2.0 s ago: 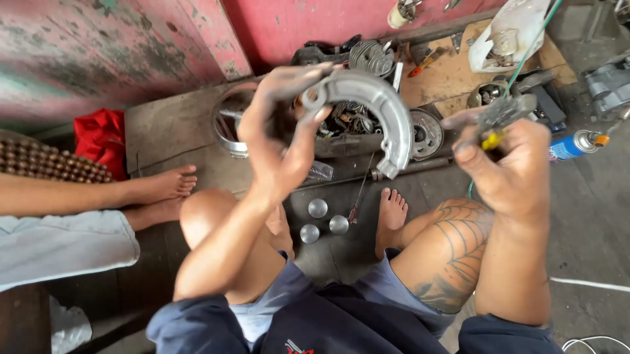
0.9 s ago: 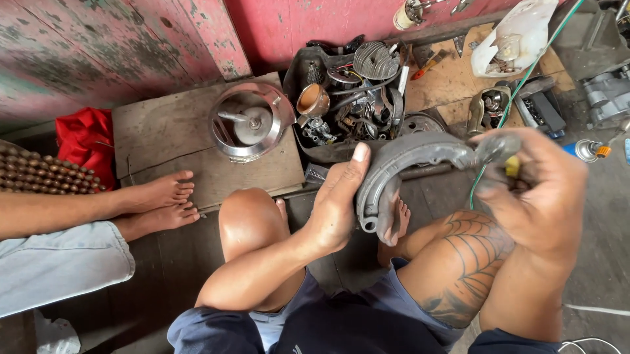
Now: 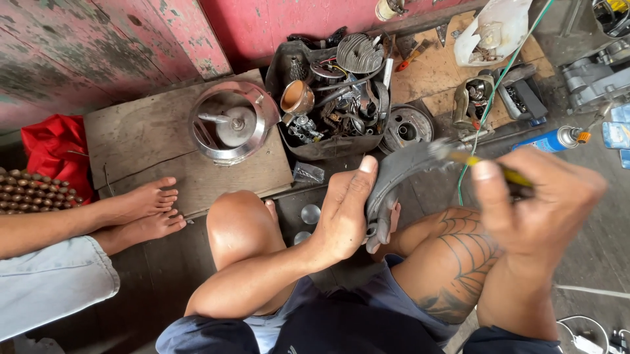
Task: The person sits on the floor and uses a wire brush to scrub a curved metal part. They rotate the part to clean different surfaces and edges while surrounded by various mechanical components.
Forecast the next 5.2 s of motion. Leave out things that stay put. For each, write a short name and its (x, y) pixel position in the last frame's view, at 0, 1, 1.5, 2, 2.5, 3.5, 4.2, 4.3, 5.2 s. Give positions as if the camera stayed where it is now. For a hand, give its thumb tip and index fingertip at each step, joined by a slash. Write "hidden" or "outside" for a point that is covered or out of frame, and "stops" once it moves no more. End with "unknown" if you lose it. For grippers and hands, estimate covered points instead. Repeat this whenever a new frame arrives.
curved gray metal brake shoe: (396, 169) (396, 190) (398, 187) (396, 185) (396, 184) (392, 174) (404, 192) (394, 197) (397, 185)
yellow-handled wire brush: (479, 163) (458, 202) (426, 223) (438, 210) (424, 225) (491, 175) (483, 182) (479, 188) (452, 202)
left hand: (372, 159)/(390, 225) (385, 175)/(391, 231) (384, 175)/(384, 242) (379, 172)/(395, 228) (378, 169)/(400, 217) (363, 173)/(409, 202) (378, 175)/(434, 210) (380, 174)/(421, 214) (378, 188)/(386, 215)
right hand: (482, 163)/(495, 186) (426, 201)/(459, 201) (398, 226)/(441, 220) (412, 205)/(454, 208) (395, 227)/(445, 226) (473, 162)/(492, 177) (451, 186)/(439, 168) (457, 192)/(459, 154) (442, 193)/(468, 200)

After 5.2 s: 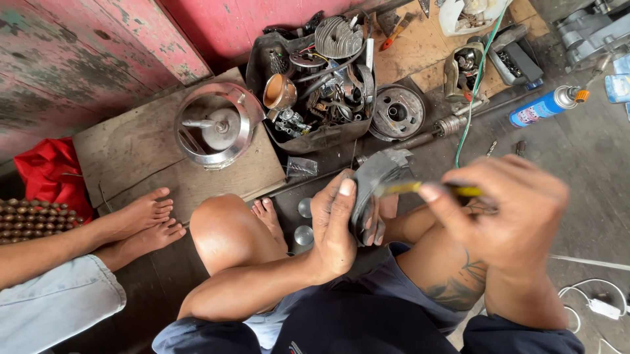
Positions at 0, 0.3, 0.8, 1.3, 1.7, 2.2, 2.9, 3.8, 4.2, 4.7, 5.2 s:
curved gray metal brake shoe: (369, 177) (370, 176) (367, 176) (366, 173) (364, 177) (358, 174) (367, 174) (362, 191) (369, 190) (372, 190) (364, 193)
yellow-handled wire brush: (428, 189) (445, 174) (419, 188) (404, 204) (447, 170) (403, 201) (408, 200) (452, 187) (431, 201) (418, 210) (453, 196)
left hand: (349, 183)/(362, 209) (350, 183)/(367, 212) (344, 181)/(362, 211) (343, 179)/(378, 196) (337, 185)/(377, 199) (332, 185)/(358, 211) (344, 177)/(365, 208) (320, 149)/(396, 203) (331, 172)/(378, 218) (333, 176)/(393, 201) (316, 176)/(377, 217)
right hand: (417, 180)/(445, 184) (437, 164)/(461, 177) (411, 183)/(434, 184) (391, 203)/(414, 201) (449, 162)/(461, 178) (396, 200)/(417, 198) (402, 196)/(423, 197) (433, 185)/(469, 179) (409, 200)/(447, 197) (397, 208)/(438, 207) (432, 196)/(466, 188)

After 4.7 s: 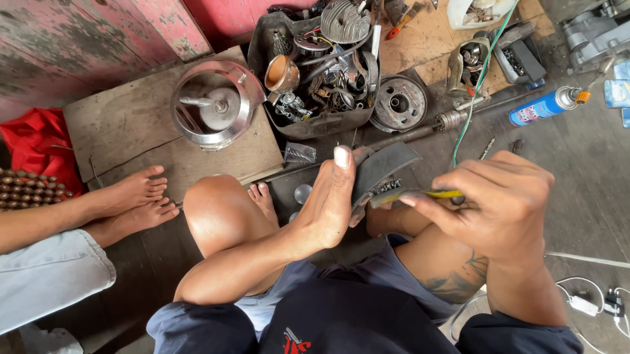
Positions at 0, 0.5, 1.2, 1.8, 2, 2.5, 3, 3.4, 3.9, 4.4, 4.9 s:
curved gray metal brake shoe: (379, 169) (372, 170) (374, 169) (373, 170) (371, 171) (389, 182) (392, 198) (391, 200) (392, 201) (381, 198) (386, 203)
yellow-handled wire brush: (421, 195) (457, 182) (431, 180) (451, 163) (449, 162) (507, 178) (474, 199) (456, 204) (463, 204) (479, 173) (465, 189)
left hand: (342, 151)/(398, 183) (325, 149)/(382, 198) (340, 151)/(386, 201) (336, 157)/(370, 198) (339, 155)/(369, 194) (410, 222)/(404, 184) (409, 226)/(390, 176) (404, 214)/(382, 189) (408, 213)/(378, 200) (400, 211)/(368, 196) (404, 216)/(371, 203)
right hand: (400, 192)/(442, 192) (436, 181)/(471, 174) (417, 181)/(448, 179) (432, 161)/(463, 168) (431, 156)/(456, 161) (515, 175)/(510, 179) (457, 197)/(491, 193) (443, 210)/(472, 201) (449, 202)/(477, 195) (469, 166)/(488, 174) (454, 183)/(475, 190)

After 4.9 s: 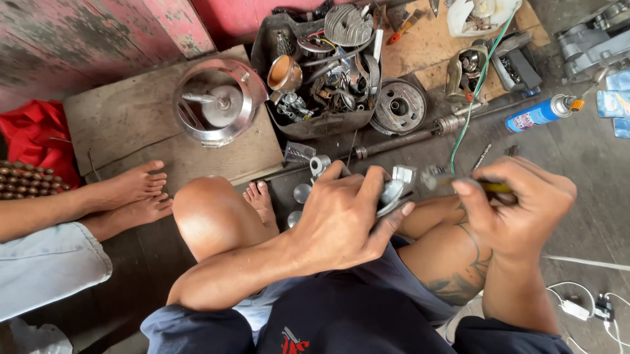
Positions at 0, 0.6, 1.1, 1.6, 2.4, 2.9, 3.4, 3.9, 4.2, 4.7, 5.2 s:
curved gray metal brake shoe: (390, 194) (385, 196) (389, 196) (404, 191) (399, 201) (381, 221) (383, 176) (363, 173) (373, 202) (382, 210) (390, 210)
yellow-handled wire brush: (467, 183) (460, 196) (447, 198) (438, 180) (479, 199) (420, 201) (472, 163) (435, 191) (447, 186) (439, 201) (441, 197)
left hand: (408, 207)/(374, 195) (402, 212)/(374, 191) (404, 210)/(377, 183) (377, 176)/(392, 162) (402, 242)/(419, 233) (396, 270)/(394, 177) (386, 164)/(396, 149) (379, 200)/(362, 162) (377, 211)/(384, 183) (384, 204)/(393, 190) (382, 205)/(400, 189)
right hand: (456, 176)/(476, 184) (453, 192)/(468, 195) (436, 197)/(452, 198) (419, 180)/(421, 167) (451, 187)/(434, 172) (401, 184)/(405, 182) (507, 185)/(462, 165) (439, 194)/(441, 191) (451, 185)/(462, 187) (433, 202)/(443, 201) (437, 199)/(450, 197)

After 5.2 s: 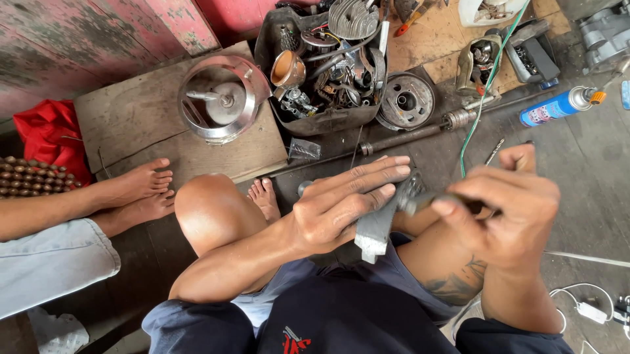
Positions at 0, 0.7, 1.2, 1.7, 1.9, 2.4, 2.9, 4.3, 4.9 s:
curved gray metal brake shoe: (381, 215) (378, 210) (377, 207) (377, 201) (370, 200) (373, 196) (377, 196) (378, 192) (370, 199)
yellow-handled wire brush: (438, 201) (429, 222) (428, 218) (427, 210) (411, 227) (421, 210) (425, 213) (418, 215) (443, 170)
left hand: (372, 211)/(393, 194) (367, 204)/(385, 188) (379, 208)/(386, 188) (379, 203)/(381, 184) (377, 206)/(374, 185) (376, 204)/(376, 180) (390, 203)/(382, 179) (389, 202)/(382, 177) (387, 205)/(378, 176)
right hand: (434, 204)/(449, 201) (418, 229)/(427, 222) (418, 225)/(419, 215) (416, 214)/(421, 209) (407, 233)/(431, 232) (413, 214)/(425, 211) (410, 218)/(418, 214) (412, 219)/(422, 214) (434, 164)/(453, 185)

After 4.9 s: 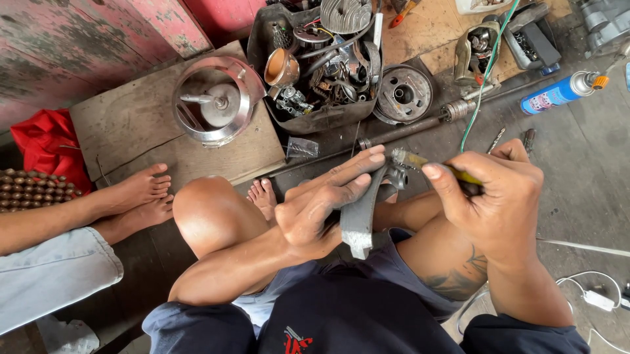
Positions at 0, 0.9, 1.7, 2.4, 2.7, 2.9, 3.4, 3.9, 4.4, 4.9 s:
curved gray metal brake shoe: (361, 205) (375, 198) (377, 155) (384, 152) (383, 151) (382, 165) (378, 164) (377, 163) (376, 165) (372, 163)
yellow-handled wire brush: (438, 169) (476, 167) (480, 138) (416, 188) (419, 179) (443, 164) (428, 174) (415, 191) (410, 200) (399, 203)
left hand: (379, 209)/(368, 181) (380, 242)/(355, 212) (357, 137)/(376, 199) (363, 149)/(382, 211) (366, 152)/(386, 203) (368, 153)/(382, 208) (363, 149)/(373, 207) (364, 149)/(344, 195) (365, 142)/(381, 191) (364, 136)/(383, 188)
right hand: (428, 163)/(449, 184) (440, 175)/(428, 160) (501, 161)/(482, 149) (415, 186)/(437, 203) (424, 179)/(440, 197) (445, 162)/(463, 186) (429, 172)/(451, 195) (414, 189)/(436, 203) (408, 196)/(431, 207) (399, 199)/(422, 208)

